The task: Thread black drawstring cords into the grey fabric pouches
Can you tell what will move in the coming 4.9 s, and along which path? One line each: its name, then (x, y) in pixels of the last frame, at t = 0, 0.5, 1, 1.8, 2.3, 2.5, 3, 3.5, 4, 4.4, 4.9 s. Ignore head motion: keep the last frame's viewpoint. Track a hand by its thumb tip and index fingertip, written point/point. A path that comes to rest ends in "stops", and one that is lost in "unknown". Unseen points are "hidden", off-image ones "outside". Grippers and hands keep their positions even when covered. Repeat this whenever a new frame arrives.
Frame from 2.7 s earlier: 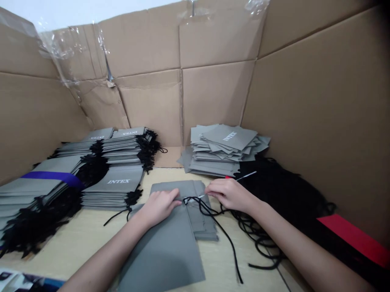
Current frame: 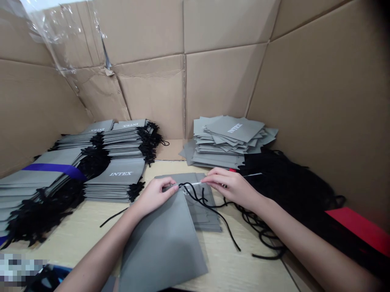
grey fabric pouch: (163, 242) (163, 242) (162, 242) (161, 236) (165, 234) (164, 230) (164, 237) (162, 237) (164, 240) stops
thin metal threading needle: (222, 179) (223, 182) (224, 185) (222, 186) (222, 187) (221, 187) (220, 188) (219, 189) (220, 188) stops
left hand: (178, 186)/(177, 191) (178, 186)/(177, 191) (177, 188)/(178, 190) (176, 186)/(170, 187) (177, 185)/(172, 186) (174, 184)/(173, 187) (169, 181)/(174, 188) (171, 182)/(175, 188) (171, 182)/(173, 189) (173, 184)/(175, 190) (178, 190)/(176, 196)
right hand: (211, 183)/(202, 183) (211, 185)/(202, 185) (211, 185)/(202, 185) (208, 187)/(199, 186) (206, 185)/(198, 184) (206, 186)/(197, 185) (206, 187)/(197, 187) stops

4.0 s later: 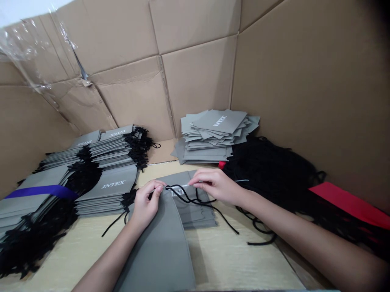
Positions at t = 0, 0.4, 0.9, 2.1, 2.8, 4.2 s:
grey fabric pouch: (158, 245) (159, 245) (161, 245) (166, 246) (165, 245) (174, 229)
black drawstring cord: (199, 204) (200, 204) (203, 206) (190, 202) (195, 203) (214, 207)
thin metal threading needle: (208, 183) (208, 184) (212, 184) (212, 195) (201, 189) (186, 183)
left hand: (160, 185)/(164, 192) (163, 187)/(166, 193) (169, 192)/(168, 198) (174, 197)/(174, 201) (172, 195)/(171, 200) (163, 187)/(162, 179)
right hand: (194, 184)/(188, 187) (195, 186)/(188, 188) (196, 186)/(188, 189) (196, 194)/(190, 199) (191, 192)/(190, 191) (197, 180)/(201, 190)

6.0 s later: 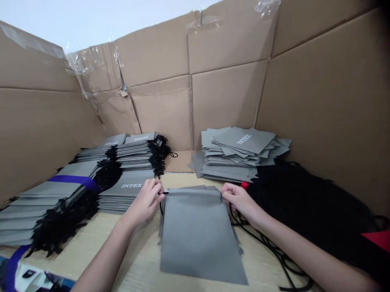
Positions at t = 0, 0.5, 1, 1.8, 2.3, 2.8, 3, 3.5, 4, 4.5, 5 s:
grey fabric pouch: (199, 235) (202, 233) (201, 230) (216, 227) (209, 226) (204, 234) (200, 234) (198, 232) (200, 229) (204, 233) (201, 227)
black drawstring cord: (243, 229) (244, 230) (243, 229) (165, 193) (166, 187) (245, 234) (246, 237) (246, 236) (246, 236) (246, 237) (245, 234)
thin metal threading needle: hidden (195, 188) (197, 186) (203, 188) (201, 186) (197, 190) (195, 190) (194, 188) (196, 186) (197, 188) (197, 184)
left hand: (164, 191)/(162, 196) (158, 189)/(158, 196) (160, 186)/(163, 179) (155, 191)/(153, 197) (160, 195)/(162, 188) (169, 192)/(168, 194) (168, 191)/(167, 190) (160, 188)/(160, 188) (164, 189)/(162, 182) (153, 184)/(157, 194) (165, 192)/(168, 191)
right hand: (222, 194)/(225, 196) (223, 193)/(227, 195) (224, 193)/(227, 195) (229, 189)/(233, 190) (228, 190)/(232, 192) (224, 194)/(228, 195) (223, 194)/(227, 195) (223, 194)/(226, 195) (224, 192)/(227, 193) stops

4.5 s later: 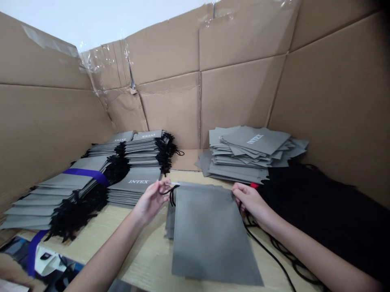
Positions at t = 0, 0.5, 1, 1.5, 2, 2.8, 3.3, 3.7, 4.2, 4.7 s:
grey fabric pouch: (211, 232) (208, 226) (211, 225) (211, 230) (210, 229) (212, 230) (215, 231) (210, 226) (205, 238) (212, 238)
black drawstring cord: (256, 239) (255, 236) (255, 234) (253, 236) (254, 237) (255, 238) (256, 238) (255, 237) (251, 241) (248, 229)
thin metal threading needle: (204, 187) (205, 183) (205, 185) (204, 186) (204, 185) (205, 187) (205, 189) (204, 187) (211, 190) (219, 193)
left hand: (161, 181)/(164, 190) (173, 189)/(175, 188) (160, 178)/(164, 182) (153, 175)/(150, 182) (170, 185)/(171, 184) (169, 186)/(172, 182) (165, 184)/(168, 182) (162, 183)/(169, 181) (173, 191)/(175, 183) (178, 199)/(173, 209)
right hand: (233, 191)/(236, 195) (234, 191)/(236, 193) (235, 190)/(237, 191) (235, 191)/(237, 192) (235, 190)/(236, 192) (235, 191)/(236, 193) (234, 191)/(237, 194) (233, 190)/(234, 192) (226, 190)/(226, 194) (228, 184)/(221, 185)

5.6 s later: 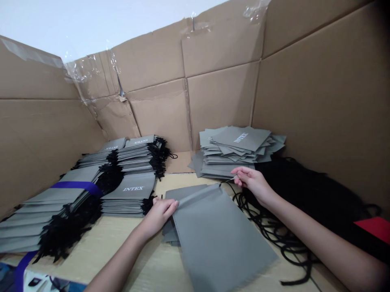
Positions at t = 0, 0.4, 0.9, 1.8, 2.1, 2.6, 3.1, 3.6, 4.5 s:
grey fabric pouch: (219, 236) (227, 238) (233, 235) (216, 230) (203, 231) (199, 230) (203, 235) (202, 236) (186, 238)
black drawstring cord: (232, 189) (234, 186) (175, 219) (167, 223) (157, 216) (216, 190) (218, 190) (216, 187) (217, 216)
thin metal threading needle: (229, 181) (232, 179) (235, 179) (233, 176) (235, 170) (237, 171) (239, 171) (236, 172) (240, 170)
left hand: (179, 202)/(169, 214) (181, 204)/(174, 217) (177, 199)/(176, 212) (173, 205)/(171, 211) (163, 196)/(162, 203) (162, 195)/(160, 202) (166, 203)/(157, 209) (166, 204)/(161, 214) (157, 204)/(152, 213)
right hand: (234, 170)/(232, 174) (239, 168)/(238, 172) (240, 168)/(239, 173) (246, 165)/(245, 168) (259, 157)/(257, 160) (269, 154)/(267, 158) (273, 153)/(271, 154) (268, 155)/(266, 155) (277, 152)/(276, 156)

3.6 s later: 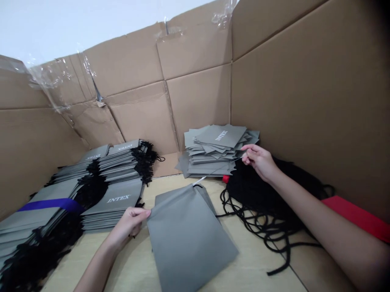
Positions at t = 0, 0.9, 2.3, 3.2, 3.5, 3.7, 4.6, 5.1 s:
grey fabric pouch: (189, 238) (174, 242) (186, 246) (174, 248) (175, 247) (178, 244) (181, 246) (181, 250)
black drawstring cord: (200, 187) (203, 215) (177, 200) (206, 215) (197, 197) (199, 191) (201, 193) (201, 193)
left hand: (151, 210)/(147, 221) (142, 212)/(138, 222) (150, 212)/(148, 221) (141, 213)/(132, 223) (139, 211)/(131, 221) (140, 213)/(132, 222) (147, 216)/(143, 226) (146, 216)/(141, 226)
right hand: (244, 150)/(242, 150) (251, 147)/(251, 150) (197, 195)/(202, 204) (203, 193)/(195, 184) (201, 196)/(204, 205) (206, 188)/(209, 196) (210, 192)/(214, 194) (211, 189)/(215, 191)

